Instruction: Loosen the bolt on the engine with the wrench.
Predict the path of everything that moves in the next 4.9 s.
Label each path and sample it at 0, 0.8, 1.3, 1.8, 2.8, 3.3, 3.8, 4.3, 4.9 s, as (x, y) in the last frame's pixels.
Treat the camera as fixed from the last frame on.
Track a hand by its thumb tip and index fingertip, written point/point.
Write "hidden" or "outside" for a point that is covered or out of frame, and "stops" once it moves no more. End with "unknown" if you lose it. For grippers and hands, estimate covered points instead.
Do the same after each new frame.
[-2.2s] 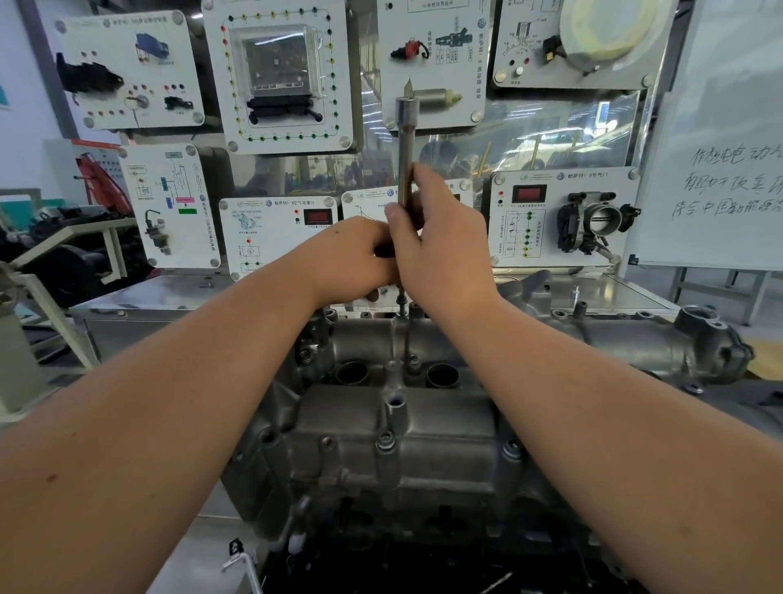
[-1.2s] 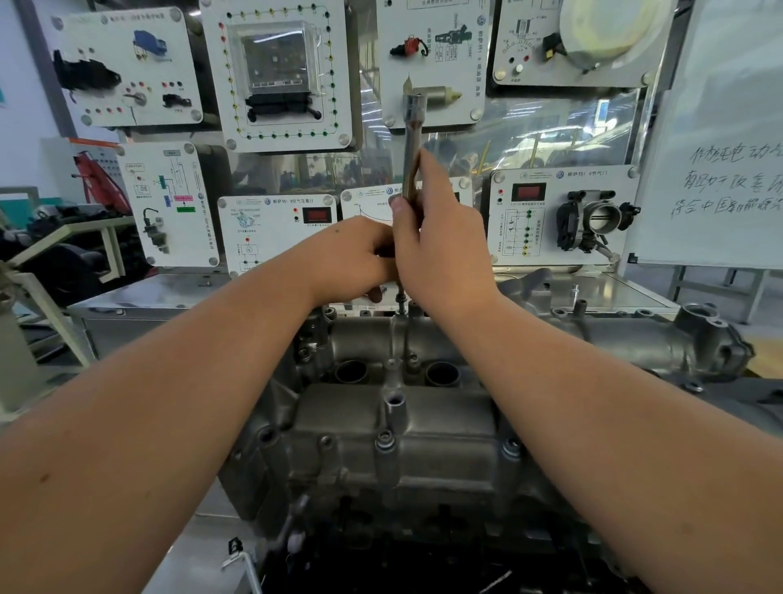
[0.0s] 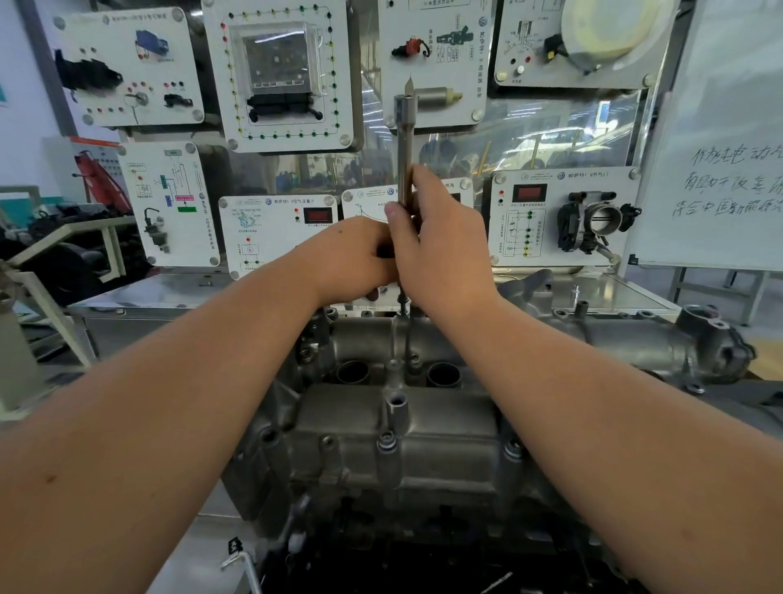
right hand: (391, 200)/(399, 172) (386, 203)/(405, 158) (384, 204)/(401, 159) (381, 204)/(394, 177) (382, 206)/(393, 182) (383, 207)/(396, 169) (380, 207)/(394, 173) (386, 203)/(401, 171) (387, 208)/(397, 211)

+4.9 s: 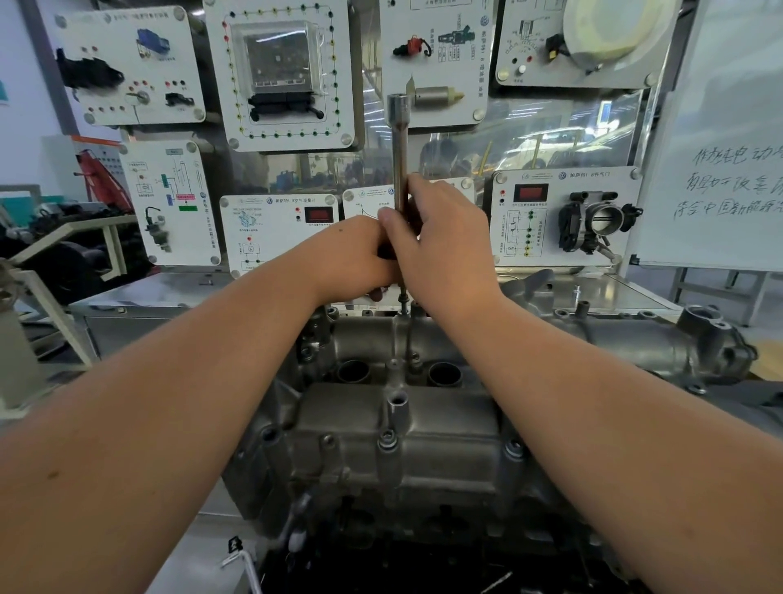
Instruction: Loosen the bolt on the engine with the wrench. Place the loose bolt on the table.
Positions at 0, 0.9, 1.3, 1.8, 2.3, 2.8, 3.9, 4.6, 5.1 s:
long steel socket wrench extension: (400, 192) (402, 193) (409, 192) (410, 192) (405, 192) (400, 192) (393, 185) (369, 171) (388, 191)
long metal bolt: (404, 306) (404, 306) (403, 306) (403, 306) (403, 306) (403, 306) (404, 305) (398, 251) (512, 246)
left hand: (400, 267)/(411, 274) (401, 267)/(410, 274) (396, 264)/(405, 276) (397, 267)/(408, 276) (394, 265)/(409, 276) (395, 265)/(408, 279) (397, 244)/(401, 270) (395, 217)/(378, 250) (413, 236)/(396, 265)
right hand: (389, 207)/(399, 210) (386, 203)/(398, 170) (384, 204)/(412, 144) (387, 205)/(408, 163) (385, 205)/(404, 160) (384, 209)/(407, 147) (412, 207)/(399, 197) (403, 210)/(412, 197) (504, 189)/(526, 192)

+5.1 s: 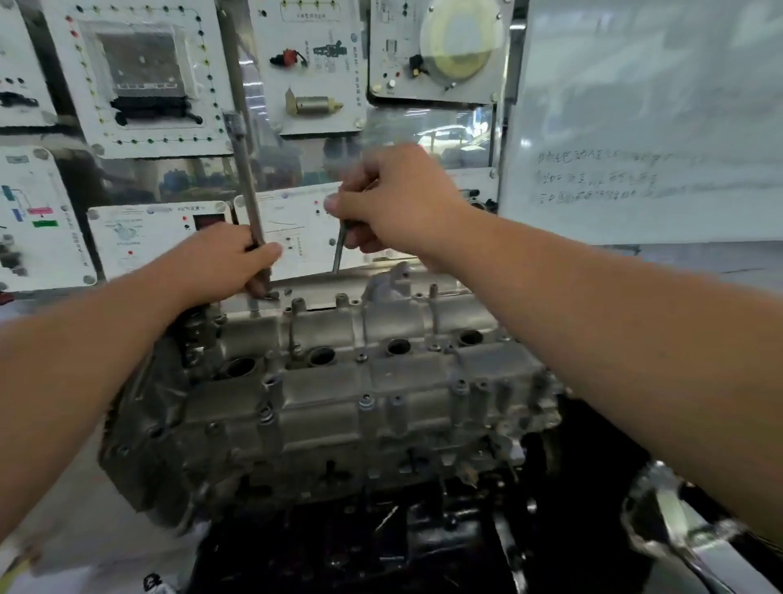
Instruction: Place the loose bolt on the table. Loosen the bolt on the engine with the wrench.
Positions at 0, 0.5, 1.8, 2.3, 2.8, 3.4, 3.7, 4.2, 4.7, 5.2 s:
long steel socket wrench extension: (251, 205) hidden (227, 202) (213, 244) (222, 288) (218, 299) (227, 304) (218, 302) (219, 298) (205, 297)

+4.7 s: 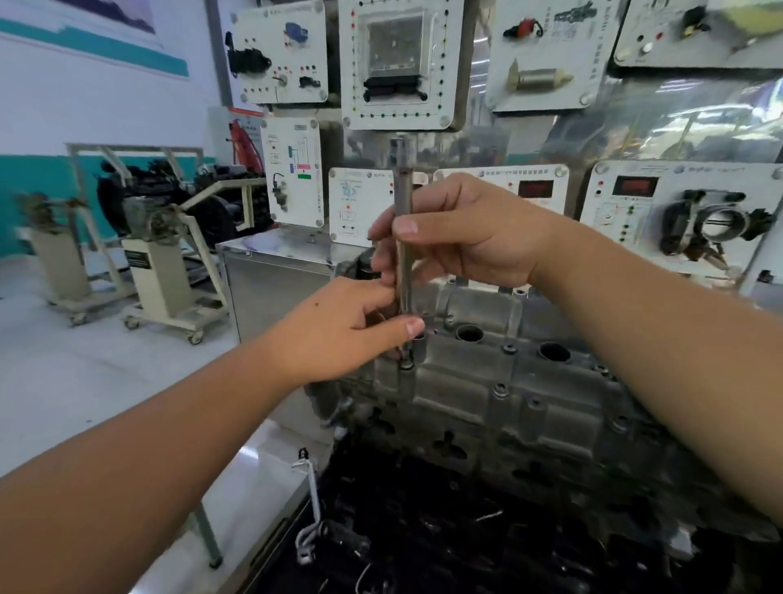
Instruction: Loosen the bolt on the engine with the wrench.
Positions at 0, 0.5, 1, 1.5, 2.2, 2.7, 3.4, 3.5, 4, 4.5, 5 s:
long steel socket wrench extension: (404, 251) (394, 247) (387, 241) (390, 245) (397, 243) (403, 245) (404, 244) (405, 242) (405, 242) (404, 239) (414, 240)
left hand: (414, 319)/(408, 330) (420, 312)/(397, 337) (401, 299)/(403, 326) (411, 296)/(436, 297) (408, 310)/(415, 318) (407, 307)/(426, 322) (422, 314)/(438, 320) (423, 313)/(438, 316) (424, 317)/(427, 312) (416, 310)/(428, 313) (422, 315)/(436, 315)
right hand: (395, 234)/(379, 244) (385, 259)/(366, 230) (384, 257)/(361, 206) (364, 262)/(392, 268) (387, 272)/(404, 291) (392, 258)/(403, 273) (375, 271)/(402, 277) (378, 270)/(408, 279) (381, 265)/(422, 286) (383, 263)/(419, 289) (388, 263)/(399, 283)

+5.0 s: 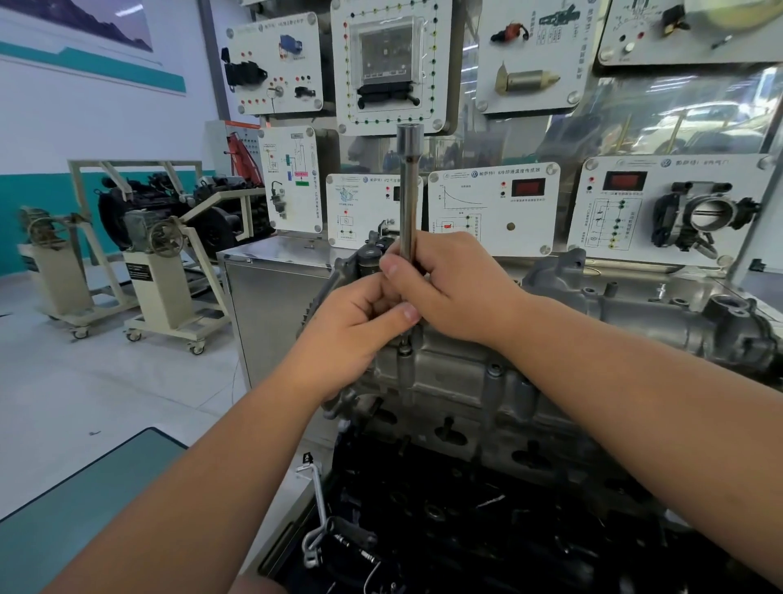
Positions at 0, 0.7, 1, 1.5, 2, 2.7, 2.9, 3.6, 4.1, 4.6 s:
left hand: (417, 302)/(430, 301) (425, 307)/(429, 297) (408, 295)/(426, 297) (410, 294)/(428, 296) (411, 297)/(428, 300) (419, 299)/(431, 282) (409, 291)/(426, 295) (404, 293)/(416, 304) (402, 289)/(423, 305) (402, 292)/(425, 300)
right hand: (384, 251)/(395, 274) (383, 256)/(384, 261) (384, 252)/(384, 266) (383, 254)/(392, 276) (378, 255)/(397, 285) (376, 259)/(379, 263) (381, 252)/(381, 273) (388, 244)/(389, 266) (390, 248)/(380, 264) (388, 245)/(368, 246)

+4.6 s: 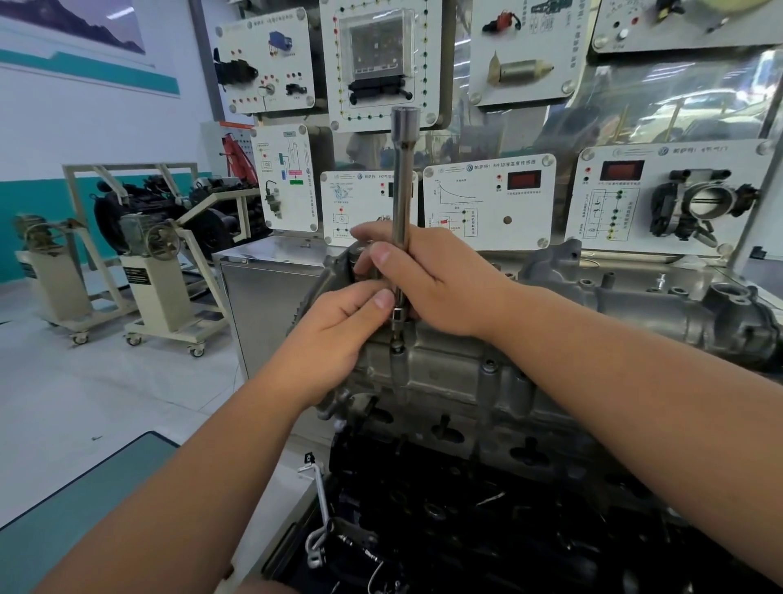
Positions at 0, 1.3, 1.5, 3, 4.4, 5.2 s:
left hand: (392, 288)/(416, 296) (412, 299)/(423, 272) (392, 286)/(415, 287) (400, 285)/(417, 290) (402, 291)/(416, 294) (392, 284)/(411, 268)
right hand: (376, 240)/(357, 242) (368, 247)/(370, 247) (377, 242)/(373, 253) (375, 247)/(363, 250) (377, 235)/(384, 254) (375, 246)/(363, 257)

